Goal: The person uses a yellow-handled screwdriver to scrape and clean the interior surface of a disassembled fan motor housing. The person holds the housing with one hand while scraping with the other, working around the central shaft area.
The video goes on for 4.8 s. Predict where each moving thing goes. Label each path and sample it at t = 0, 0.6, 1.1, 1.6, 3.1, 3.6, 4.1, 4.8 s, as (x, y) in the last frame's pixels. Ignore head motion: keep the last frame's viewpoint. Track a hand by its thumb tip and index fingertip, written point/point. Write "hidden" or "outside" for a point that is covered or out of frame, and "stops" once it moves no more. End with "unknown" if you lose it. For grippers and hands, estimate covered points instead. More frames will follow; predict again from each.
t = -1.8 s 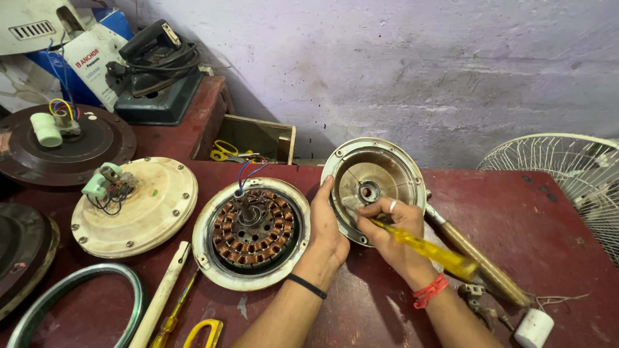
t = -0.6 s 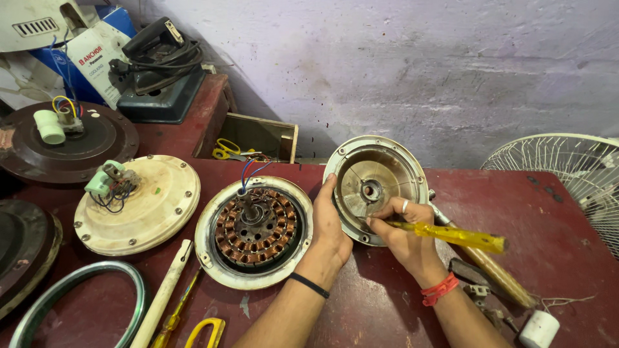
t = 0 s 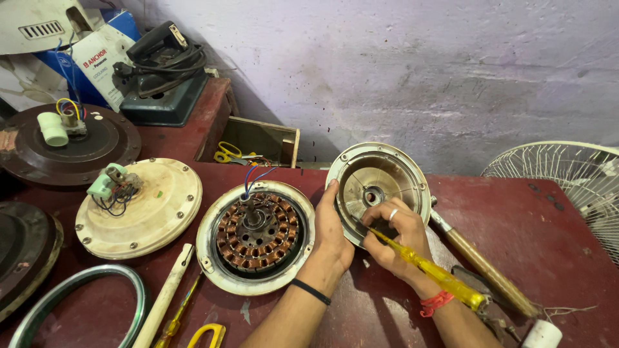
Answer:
yellow-handled screwdriver: (426, 267) (414, 260) (421, 257) (420, 249) (416, 263) (417, 260) stops
right hand: (369, 233)/(367, 221) (364, 219)/(368, 214) (366, 218)/(370, 213) (374, 210)/(382, 212) (365, 216)/(370, 218) (368, 211)/(371, 213) (365, 212)/(370, 213) (361, 217)/(366, 215)

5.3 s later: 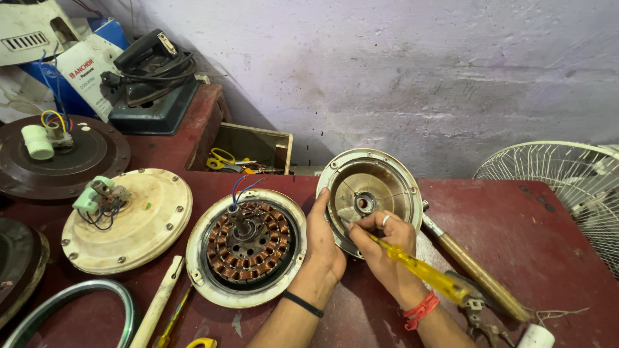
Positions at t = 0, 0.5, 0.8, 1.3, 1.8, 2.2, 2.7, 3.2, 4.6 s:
yellow-handled screwdriver: (411, 264) (409, 263) (416, 260) (418, 260) (426, 258) (419, 259) (427, 255) (424, 258) (419, 258)

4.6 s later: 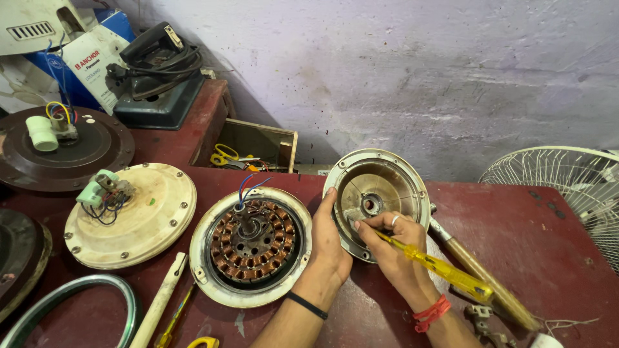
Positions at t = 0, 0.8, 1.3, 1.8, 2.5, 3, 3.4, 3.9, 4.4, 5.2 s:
yellow-handled screwdriver: (427, 261) (434, 262) (429, 262) (427, 274) (410, 270) (414, 269) (414, 271) (420, 267) (425, 265) (418, 267)
right hand: (362, 224)/(365, 228) (363, 223)/(365, 230) (359, 224)/(363, 229) (374, 216)/(378, 211) (366, 228)/(368, 221) (368, 224)/(369, 219) (368, 229)/(371, 223) (369, 228)/(371, 222) (372, 224)/(374, 220) (364, 226)/(365, 220)

